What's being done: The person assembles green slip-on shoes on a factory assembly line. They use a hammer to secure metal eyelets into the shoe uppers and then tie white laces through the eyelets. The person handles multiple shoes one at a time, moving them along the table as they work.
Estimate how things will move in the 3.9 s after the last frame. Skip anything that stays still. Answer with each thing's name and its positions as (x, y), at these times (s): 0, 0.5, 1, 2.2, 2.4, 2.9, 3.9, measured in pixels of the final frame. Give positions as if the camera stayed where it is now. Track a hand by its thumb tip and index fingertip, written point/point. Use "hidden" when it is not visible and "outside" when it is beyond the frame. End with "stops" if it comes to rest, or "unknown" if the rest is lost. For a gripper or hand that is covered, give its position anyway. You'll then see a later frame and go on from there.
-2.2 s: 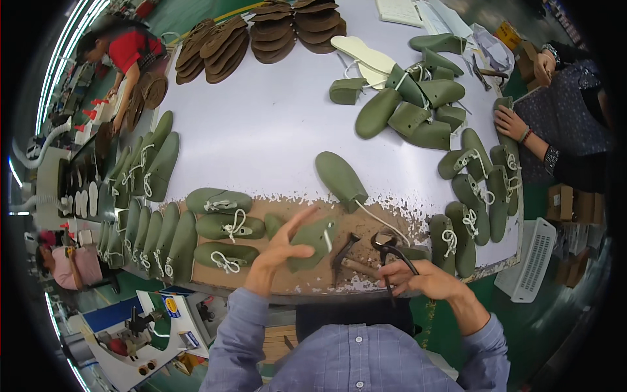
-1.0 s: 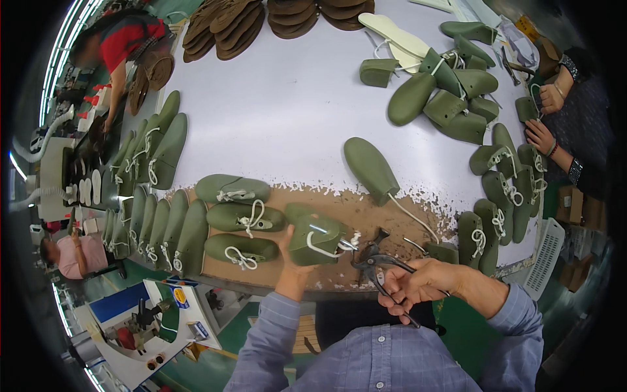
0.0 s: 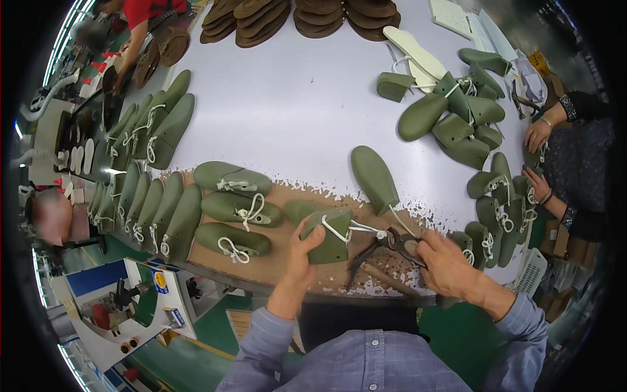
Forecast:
green shoe last with white cord: (322, 231) (326, 241) (330, 255) (307, 297) (303, 327) (282, 387) (305, 321)
black metal pincers: (403, 245) (407, 268) (410, 268) (405, 272) (411, 227) (404, 226) (404, 226)
wooden-handled hammer: (372, 269) (372, 269) (372, 269) (372, 269) (372, 269) (366, 268) (360, 306)
metal pin on cord: (362, 227) (368, 244) (373, 244) (280, 315) (288, 355) outside (349, 326)
left hand: (320, 225)/(324, 211) (318, 231)/(329, 221) (318, 247)/(328, 224) (281, 324)/(302, 321) (285, 367)/(305, 360) outside (346, 337)/(345, 330)
right hand: (424, 270)/(421, 263) (426, 300)/(422, 300) (425, 313)/(416, 308) (387, 310)/(388, 295) (409, 271)/(421, 254) (378, 284)/(374, 268) (352, 317)/(358, 322)

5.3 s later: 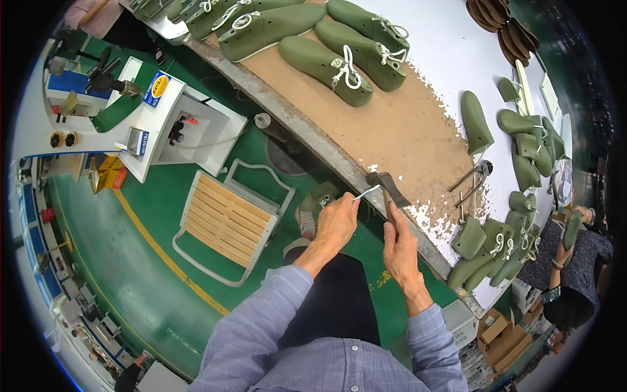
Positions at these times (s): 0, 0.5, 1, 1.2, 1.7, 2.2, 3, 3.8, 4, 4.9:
green shoe last with white cord: (318, 198) (328, 194) (318, 196) (318, 199) (327, 201) (325, 199) (319, 199) (316, 197) (316, 191) (329, 188)
wooden-handled hammer: (388, 201) (384, 210) (401, 204) (418, 223) (391, 211) (393, 210) (394, 210) (396, 210) (379, 210) (409, 201)
metal pin on cord: (367, 192) (362, 193) (368, 185) (368, 186) (364, 192) (367, 181) (365, 186) (366, 184) (373, 179) (371, 182)
left hand: (357, 202)/(350, 203) (361, 198)/(356, 202) (359, 197)/(354, 201) (359, 197)/(354, 201) (360, 199)/(356, 202) (359, 195)/(357, 203) (357, 189)/(356, 202) (360, 192)/(357, 202) stops
right hand: (386, 225)/(391, 210) (385, 234)/(389, 221) (397, 225)/(399, 221) (399, 234)/(399, 225) (388, 228)/(390, 214) (388, 232)/(391, 220) (388, 235)/(395, 219) (388, 234)/(391, 225) (386, 231)/(385, 220) (406, 226)/(412, 210)

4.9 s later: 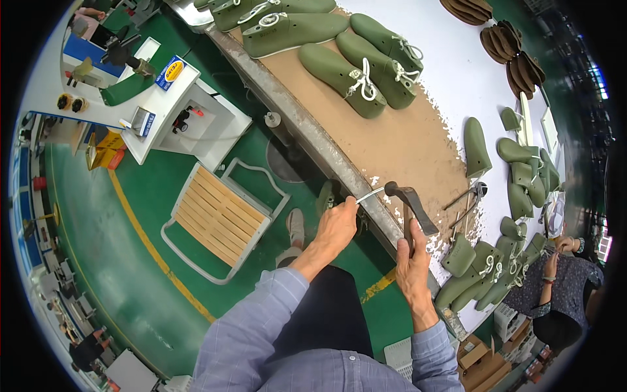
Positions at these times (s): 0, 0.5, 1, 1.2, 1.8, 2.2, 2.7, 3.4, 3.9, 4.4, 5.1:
green shoe last with white cord: (328, 196) (316, 197) (320, 206) stops
wooden-handled hammer: (409, 212) (388, 211) (386, 216) (391, 218) (388, 216) (393, 209) (387, 209) (395, 221) (394, 211) (404, 221) (386, 212)
metal pin on cord: (369, 195) (358, 199) (359, 202) (358, 203) (358, 206) (362, 202) (359, 204) (361, 201) (359, 202) (364, 200) (359, 202)
right hand: (401, 239)/(408, 224) (386, 240)/(388, 235) (380, 242)/(386, 234) (385, 245)/(392, 230) (383, 241)/(386, 235) (388, 237)/(392, 228) (382, 237)/(389, 221) (387, 245)/(389, 233) (391, 238)/(400, 216) (392, 245)/(394, 238) (388, 238)/(388, 231)

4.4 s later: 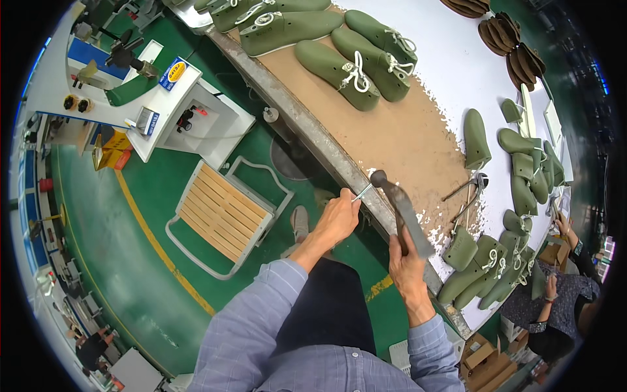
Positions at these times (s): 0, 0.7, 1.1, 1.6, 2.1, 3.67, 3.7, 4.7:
wooden-handled hammer: (402, 212) (385, 203) (379, 208) (392, 199) (392, 197) (387, 204) (388, 205) (402, 211)
right hand: (390, 236)/(392, 229) (386, 230)/(387, 223) (381, 232)/(382, 226) (389, 226)/(397, 210) (388, 225)/(395, 208) (383, 234)/(389, 215) (383, 235)/(388, 215) (392, 235)/(399, 216)

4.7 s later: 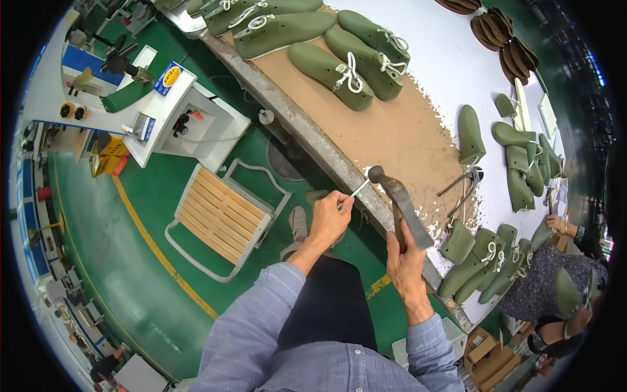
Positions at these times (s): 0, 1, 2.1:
wooden-handled hammer: (400, 208) (395, 199) (392, 195)

